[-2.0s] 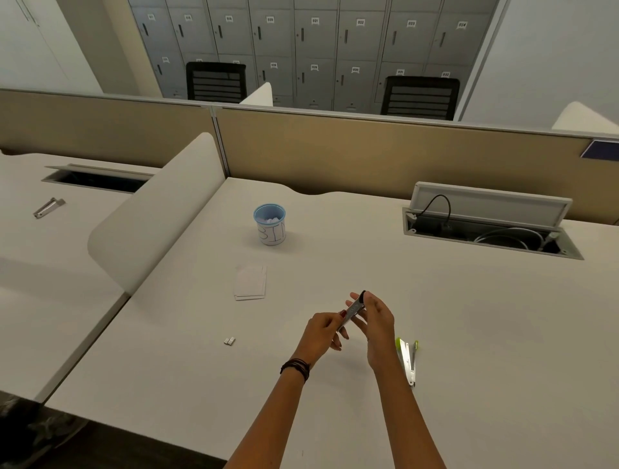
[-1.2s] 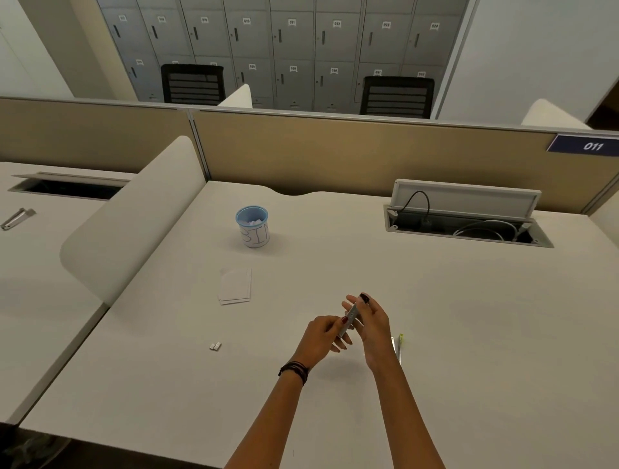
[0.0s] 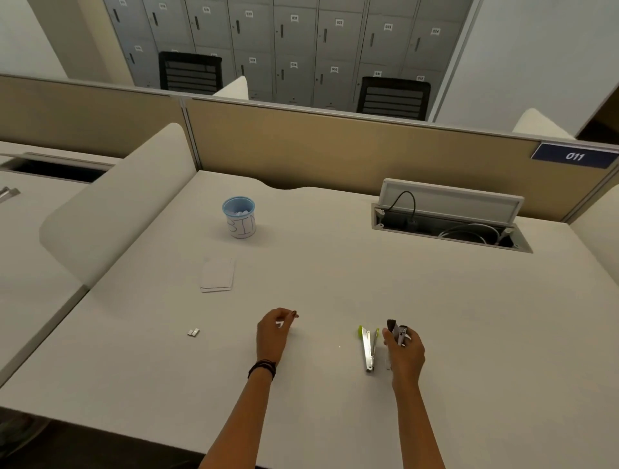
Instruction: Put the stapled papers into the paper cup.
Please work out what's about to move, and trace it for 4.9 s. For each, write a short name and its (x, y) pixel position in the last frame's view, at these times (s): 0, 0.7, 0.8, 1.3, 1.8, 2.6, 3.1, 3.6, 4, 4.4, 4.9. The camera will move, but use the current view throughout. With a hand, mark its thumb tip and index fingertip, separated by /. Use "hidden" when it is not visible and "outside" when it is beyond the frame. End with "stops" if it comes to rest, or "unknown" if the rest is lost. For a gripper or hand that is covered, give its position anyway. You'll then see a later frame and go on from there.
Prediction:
black and silver stapler: (398, 338) (359, 307) (350, 305) (332, 302) (327, 300) (312, 294) (343, 307) (354, 311) (360, 318) (362, 320) (370, 323)
small white stapled papers: (218, 273) (218, 273) (218, 273) (219, 271) (219, 261) (289, 288) (321, 300) (329, 309) (336, 309) (335, 319) (334, 305)
left hand: (292, 313)/(297, 317) (223, 283)/(205, 271) (222, 281)/(201, 267) (225, 276)/(208, 263) (214, 268)/(207, 260) (269, 287)/(284, 285) (299, 289)/(312, 287) (323, 299)/(325, 306) (325, 302)/(326, 301) (319, 307)/(332, 310) (313, 301)/(329, 303)
right hand: (383, 329)/(393, 328) (349, 307)/(357, 305) (343, 306)/(350, 304) (324, 305)/(332, 302) (320, 302)/(330, 299) (306, 287)/(307, 290) (331, 301)/(336, 298) (341, 307)/(343, 295) (343, 310)/(349, 306) (350, 319)/(344, 315) (359, 299)/(356, 303)

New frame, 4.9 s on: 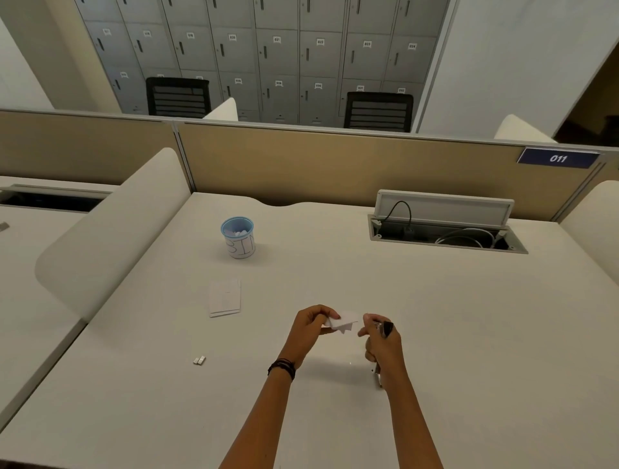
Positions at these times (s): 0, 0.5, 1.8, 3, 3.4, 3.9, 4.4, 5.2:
black and silver stapler: (382, 338) (360, 347) (353, 344) (418, 366) (419, 372) (430, 384) stops
small white stapled papers: (342, 322) (332, 306) (348, 315) (343, 312) (347, 313) (344, 311) (332, 309) (277, 274)
left hand: (321, 319)/(338, 321) (325, 307)/(329, 303) (341, 312)/(346, 304) (330, 315)/(339, 310) (335, 315)/(340, 310) (333, 312)/(333, 297) (323, 309)/(325, 303) (266, 272)/(264, 264)
right hand: (367, 314)/(364, 318) (365, 310)/(340, 318) (349, 314)/(343, 314) (399, 357)/(415, 363) (404, 371)/(422, 369) (398, 332)/(400, 322) (342, 313)/(340, 310) (271, 275)/(270, 273)

